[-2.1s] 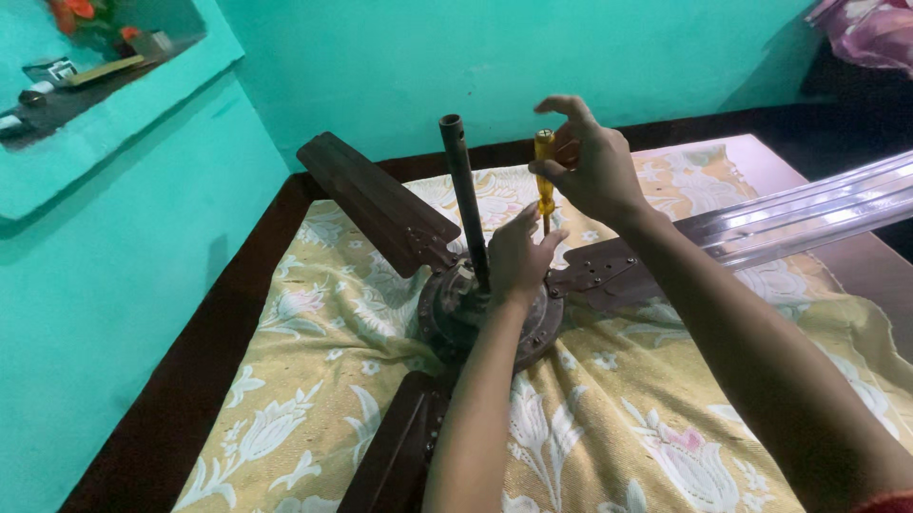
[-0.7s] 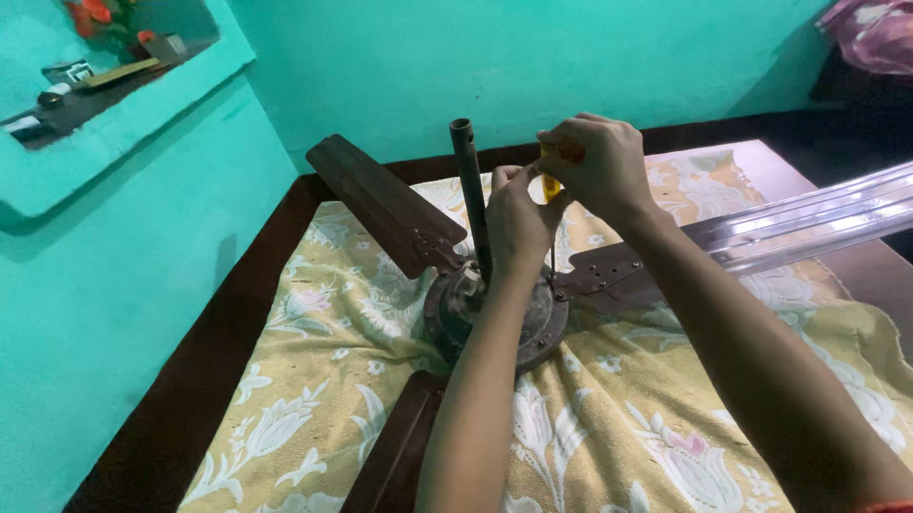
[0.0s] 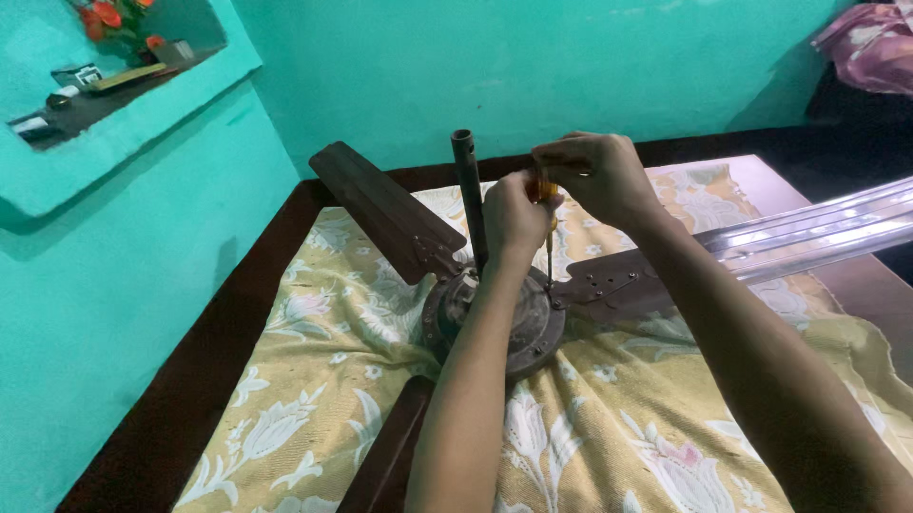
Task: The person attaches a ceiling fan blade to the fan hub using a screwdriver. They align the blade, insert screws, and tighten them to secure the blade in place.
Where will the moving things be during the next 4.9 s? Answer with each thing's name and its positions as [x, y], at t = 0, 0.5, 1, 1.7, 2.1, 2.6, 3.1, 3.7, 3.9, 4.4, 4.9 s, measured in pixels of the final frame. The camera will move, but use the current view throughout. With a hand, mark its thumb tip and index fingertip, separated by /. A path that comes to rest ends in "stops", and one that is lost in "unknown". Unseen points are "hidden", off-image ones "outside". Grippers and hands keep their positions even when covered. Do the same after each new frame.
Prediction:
left hand: [561, 193]/[547, 180] [561, 190]/[546, 179] [565, 199]/[532, 178] [584, 203]/[570, 194] [569, 205]/[559, 192] [559, 204]/[551, 198] [559, 198]/[547, 196] [560, 209]/[552, 198] [560, 204]/[551, 190] [557, 207]/[547, 197] [562, 203]/[551, 190]
right hand: [543, 168]/[534, 145] [533, 170]/[529, 154] [540, 164]/[544, 150] [545, 182]/[541, 162] [545, 162]/[538, 159] [562, 183]/[554, 167] [528, 172]/[526, 151] [526, 175]/[549, 157] [533, 163]/[527, 148] [531, 172]/[531, 147] [535, 164]/[535, 150]

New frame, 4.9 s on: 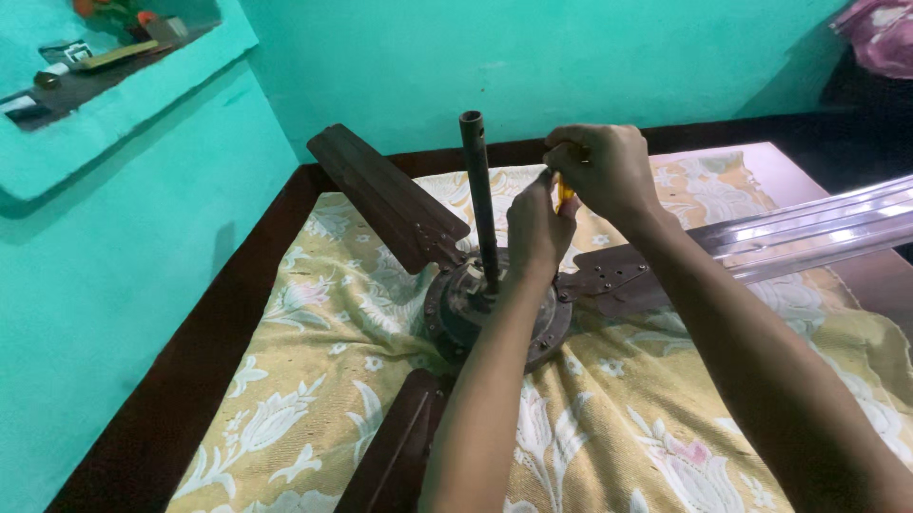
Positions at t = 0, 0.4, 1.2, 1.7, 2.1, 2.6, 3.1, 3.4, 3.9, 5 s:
yellow-handled screwdriver: [565, 198] [571, 195] [560, 200] [570, 200] [559, 203] [565, 206] [568, 199] [568, 223] [551, 223] [575, 220]
left hand: [577, 195]/[565, 181] [583, 198]/[573, 180] [571, 202]/[562, 182] [588, 207]/[568, 195] [575, 195]/[561, 192] [575, 186]/[564, 175] [572, 203]/[560, 181] [515, 244]/[474, 230] [519, 272]/[485, 252] [518, 276]/[490, 258]
right hand: [551, 153]/[550, 138] [566, 153]/[562, 135] [546, 159]/[536, 132] [558, 154]/[555, 144] [541, 179]/[531, 136] [564, 170]/[546, 146] [548, 158]/[573, 149] [537, 166]/[555, 164] [546, 161]/[553, 190] [612, 146]/[595, 181]

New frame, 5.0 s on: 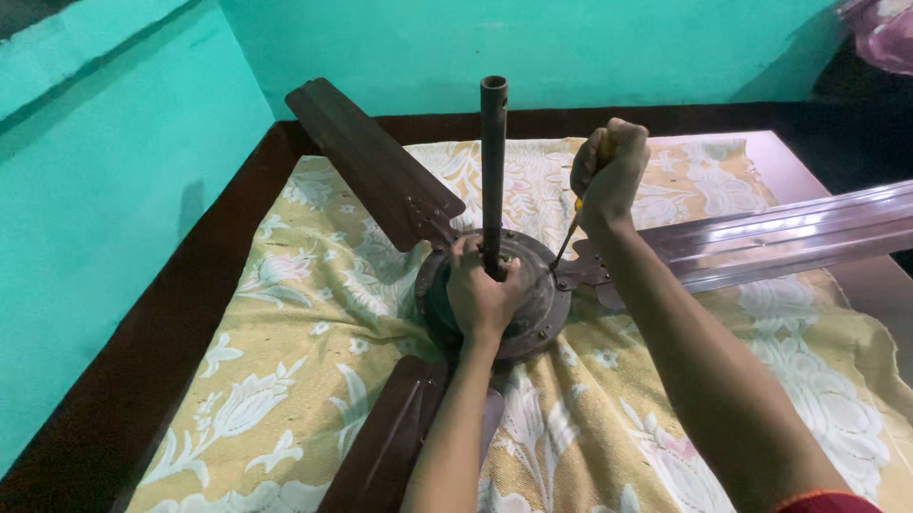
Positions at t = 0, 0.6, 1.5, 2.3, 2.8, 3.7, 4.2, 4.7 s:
yellow-handled screwdriver: [581, 204] [638, 230] [603, 235] [586, 270] [608, 288] [580, 319] [513, 316] [509, 328]
left hand: [514, 262]/[484, 241] [515, 262]/[484, 244] [516, 263]/[485, 244] [509, 270]/[485, 243] [512, 264]/[481, 239] [434, 287]/[441, 260] [414, 285]/[424, 254] [419, 281]/[429, 253]
right hand: [629, 122]/[606, 160] [725, 145]/[686, 191] [660, 147]/[635, 190] [657, 174]/[627, 218] [675, 200]/[644, 248] [677, 221]/[623, 260] [571, 227]/[537, 267] [563, 238]/[527, 271]

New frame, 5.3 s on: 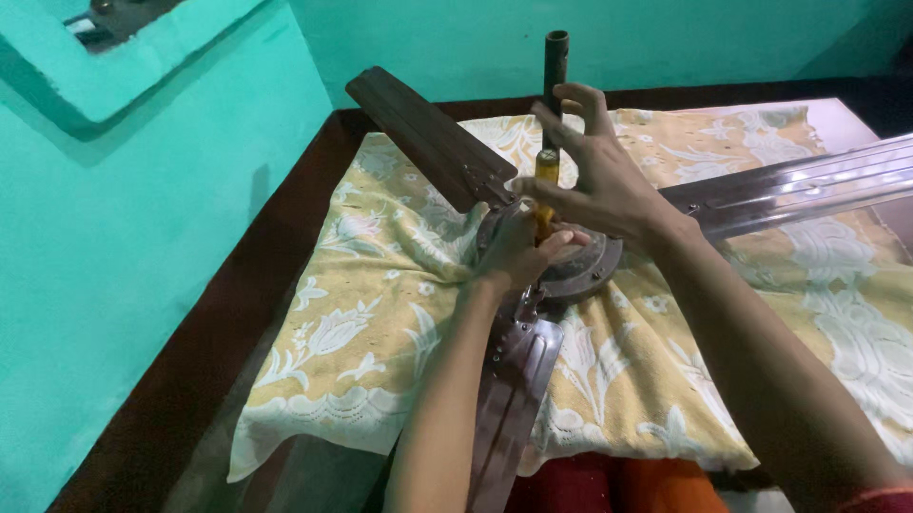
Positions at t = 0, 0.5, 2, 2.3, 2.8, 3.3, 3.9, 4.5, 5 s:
yellow-handled screwdriver: [544, 214] [534, 195] [539, 229] [538, 223] [527, 229] [528, 220] [524, 219] [501, 227] [499, 189]
left hand: [569, 237]/[577, 232] [505, 192]/[512, 142] [560, 212]/[559, 185] [561, 209]/[552, 179] [553, 218]/[554, 206] [557, 216]/[548, 202] [557, 215]/[550, 206] [544, 202]/[555, 198] [544, 211]/[542, 202]
right hand: [527, 165]/[528, 142] [512, 146]/[548, 172] [580, 147]/[572, 184] [578, 175]/[573, 180] [558, 183]/[552, 187] [553, 171]/[550, 180] [547, 173]/[544, 181] [519, 187]/[534, 205] [518, 167]/[506, 190]

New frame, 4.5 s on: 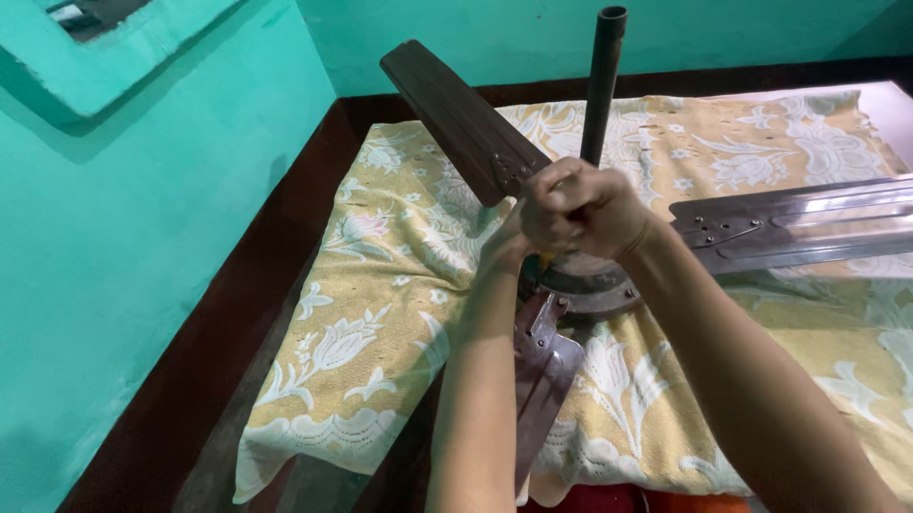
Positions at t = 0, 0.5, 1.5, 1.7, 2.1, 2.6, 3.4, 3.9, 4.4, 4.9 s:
yellow-handled screwdriver: [546, 256] [536, 215] [678, 122] [650, 110] [659, 120] [675, 132] [739, 209] [686, 179] stops
brown three-blade ceiling fan: [579, 256] [598, 245] [590, 244] [590, 245] [590, 237] [587, 241] [583, 251] [590, 257] [582, 255] [582, 255]
left hand: [571, 200]/[581, 196] [571, 211]/[567, 200] [607, 200]/[604, 200] [611, 200]/[610, 177] [605, 191]/[584, 135] [598, 184]/[589, 151] [619, 278]/[538, 230] [630, 259]/[564, 218] [571, 75]/outside [571, 273]/[535, 236]
right hand: [554, 193]/[571, 213] [552, 168]/[537, 194] [721, 38]/[728, 56] [686, 51]/[682, 42] [685, 72]/[685, 59] [694, 105]/[689, 91] [711, 302]/[712, 241] [699, 263]/[692, 209] [664, 26]/outside [596, 272]/[609, 215]

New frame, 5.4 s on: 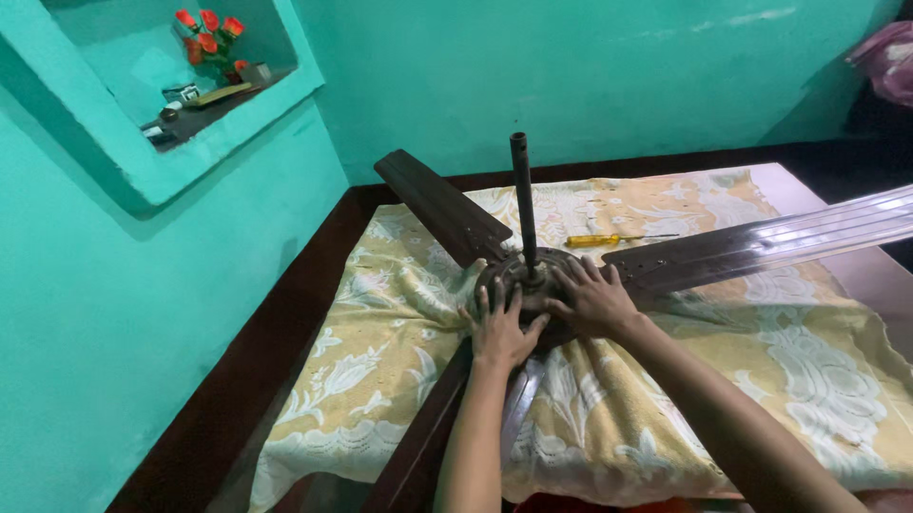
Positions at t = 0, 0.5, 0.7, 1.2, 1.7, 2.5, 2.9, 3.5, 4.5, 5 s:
left hand: [548, 318]/[519, 282] [539, 225]/[511, 204] [541, 276]/[514, 248] [485, 256]/[460, 230] [498, 249]/[485, 229] [592, 297]/[551, 271] [640, 303]/[625, 267] [501, 334]/[472, 303] [501, 298]/[492, 264] [440, 209]/[453, 193]
right hand: [546, 303]/[554, 262] [533, 262]/[543, 200] [533, 293]/[545, 234] [542, 242]/[532, 223] [508, 248]/[499, 232] [617, 271]/[616, 248] [642, 291]/[640, 259] [528, 351]/[526, 309] [569, 303]/[562, 269] [628, 169]/[583, 164]

